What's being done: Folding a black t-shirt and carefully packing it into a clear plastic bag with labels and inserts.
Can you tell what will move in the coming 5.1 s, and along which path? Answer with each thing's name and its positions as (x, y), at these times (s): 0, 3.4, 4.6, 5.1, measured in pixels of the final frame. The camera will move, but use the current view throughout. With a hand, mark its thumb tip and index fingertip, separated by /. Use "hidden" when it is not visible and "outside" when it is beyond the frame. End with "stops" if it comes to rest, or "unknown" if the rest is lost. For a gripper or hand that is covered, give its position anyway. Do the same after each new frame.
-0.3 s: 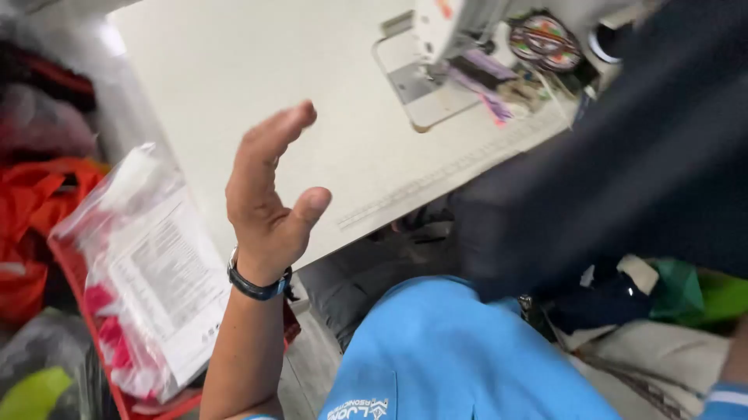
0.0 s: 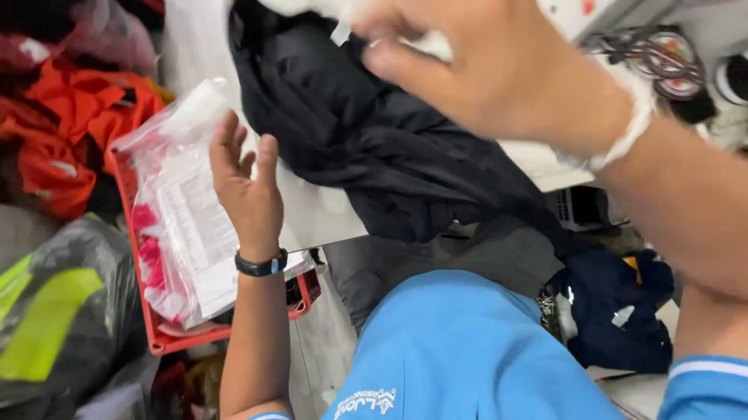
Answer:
black t-shirt: hidden (386, 115) (420, 112) (425, 91)
left hand: (271, 141)/(228, 117) (339, 28)/outside (410, 134)/(370, 82) (363, 65)/(317, 27)

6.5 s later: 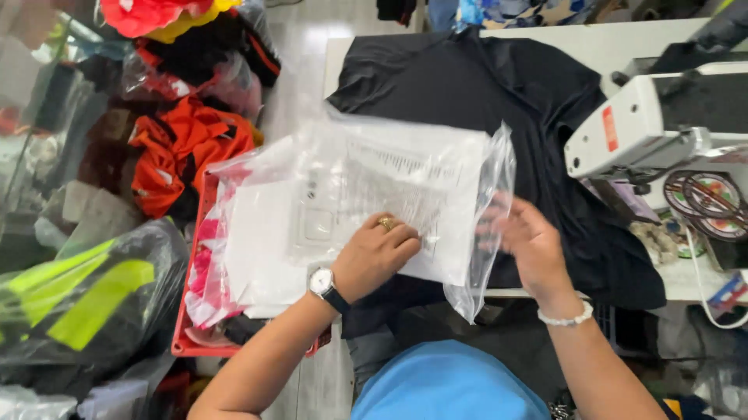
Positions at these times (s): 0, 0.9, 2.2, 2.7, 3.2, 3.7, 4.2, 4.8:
clear plastic bag with printed text: (397, 201) (401, 195) (415, 225) (385, 249) (219, 261) (245, 260) (246, 268) (246, 268)
white cardboard insert: (392, 201) (393, 192) (447, 239) (449, 254) (422, 168) (411, 151) (444, 153) (445, 152)
white tissue paper sheet: hidden hidden hidden (486, 219) (452, 141) (426, 135) (537, 251) outside
left hand: (417, 244)/(413, 247) (444, 208)/(440, 208) (297, 201)/(310, 211) (260, 225)/(274, 231) (174, 286)/(132, 298) (298, 262)/(278, 248) (406, 223)/(398, 199) (412, 213)/(413, 185)
right hand: (499, 221)/(499, 197) (511, 226)/(520, 218) (565, 251)/(566, 246) (542, 231)/(544, 216) (515, 127)/(518, 123) (501, 112)/(503, 115) (634, 304)/(639, 306) outside

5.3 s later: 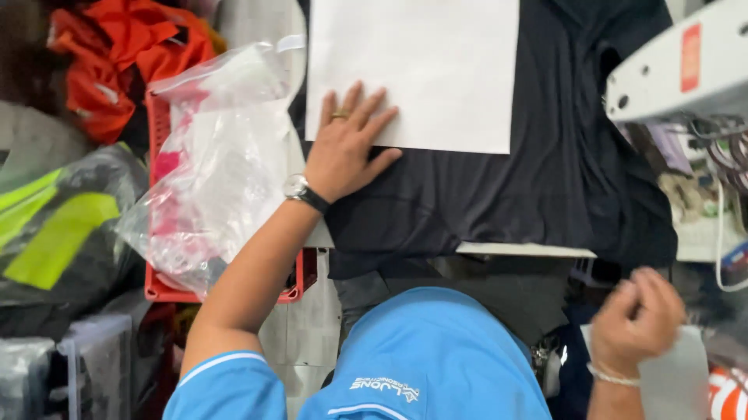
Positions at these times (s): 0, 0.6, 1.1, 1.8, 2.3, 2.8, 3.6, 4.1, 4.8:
black t-shirt: (520, 157) (520, 157) (520, 157) (493, 169) (492, 197) (479, 97) (475, 152) (465, 145) (459, 158)
white cardboard insert: (411, 64) (386, 87) (392, 109) stops
left hand: (400, 151)/(395, 109) (375, 176)/(367, 132) (305, 257)/(288, 244) (349, 244)/(348, 246) (226, 313)/(218, 318) unknown
right hand: (635, 284)/(638, 274) (443, 185)/(458, 149) (653, 235)/(657, 228) (538, 242)/(517, 253) (576, 246)/(569, 267) (564, 91)/(543, 91) (455, 170)/(475, 144) (399, 96)/(414, 56) (467, 84)/(469, 77)

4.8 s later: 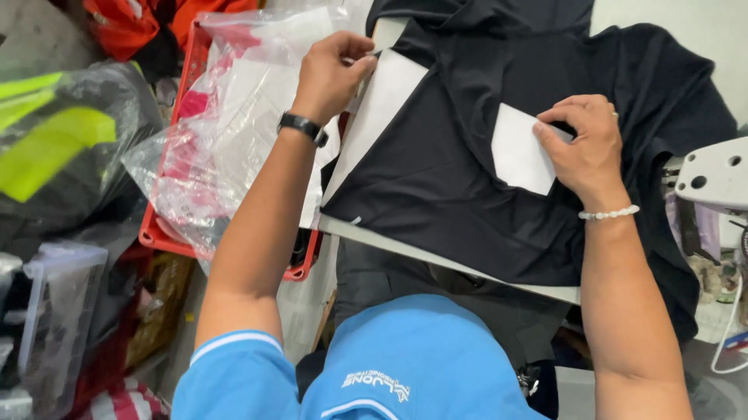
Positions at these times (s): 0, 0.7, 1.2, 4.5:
black t-shirt: (503, 192) (516, 194) (514, 151) (498, 146)
left hand: (370, 60)/(372, 50) (425, 135)/(424, 115) (440, 151)/(438, 128) (417, 132)/(455, 145)
right hand: (540, 126)/(544, 120) (542, 123)/(546, 114) (366, 15)/outside (659, 63)/(728, 22)

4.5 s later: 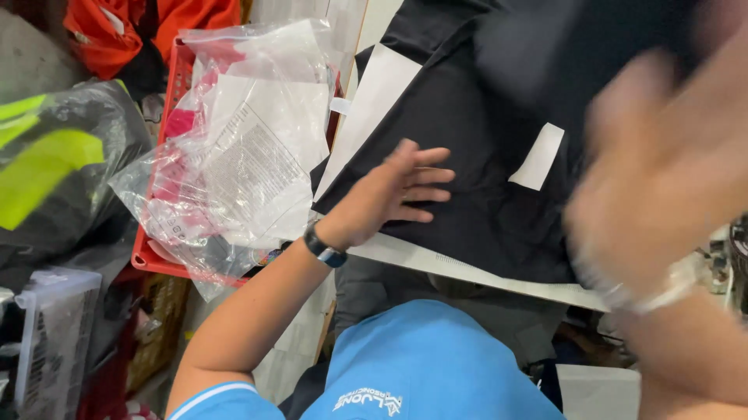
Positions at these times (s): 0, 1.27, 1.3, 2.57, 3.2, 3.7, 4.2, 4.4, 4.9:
black t-shirt: (491, 152) (555, 205) (555, 204) (494, 178) (543, 189) (559, 198) (597, 209) (576, 207) (519, 209)
left hand: (408, 144)/(447, 153) (416, 190)/(415, 161) (425, 193)/(428, 165) (469, 146)/(454, 101) outside unknown
right hand: (646, 69)/(712, 29) (473, 135)/(494, 112) (472, 131)/(494, 107) (491, 135)/(511, 124) (416, 182)/(445, 129) (418, 184)/(444, 128) (419, 177)/(445, 124) (415, 178)/(437, 144) (405, 191)/(418, 155)

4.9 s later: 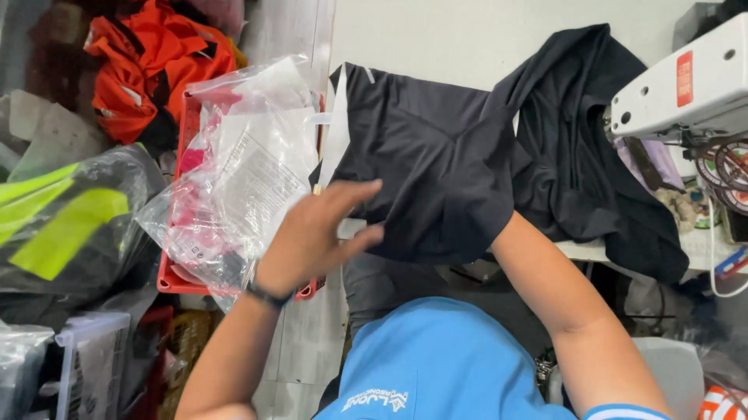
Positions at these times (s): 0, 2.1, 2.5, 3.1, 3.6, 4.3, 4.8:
black t-shirt: (479, 169) (461, 131) (462, 118) (461, 136) (494, 106) (431, 141) (466, 126)
white cardboard insert: (337, 128) (337, 128) (337, 128) (337, 128) (337, 128) (309, 35) (461, 121)
left hand: (381, 235)/(380, 188) (375, 164)/(375, 133) (377, 153)/(363, 119) (451, 178)/(444, 113) (370, 117)/(366, 87) (397, 132)/(399, 88) (458, 101)/(475, 45)

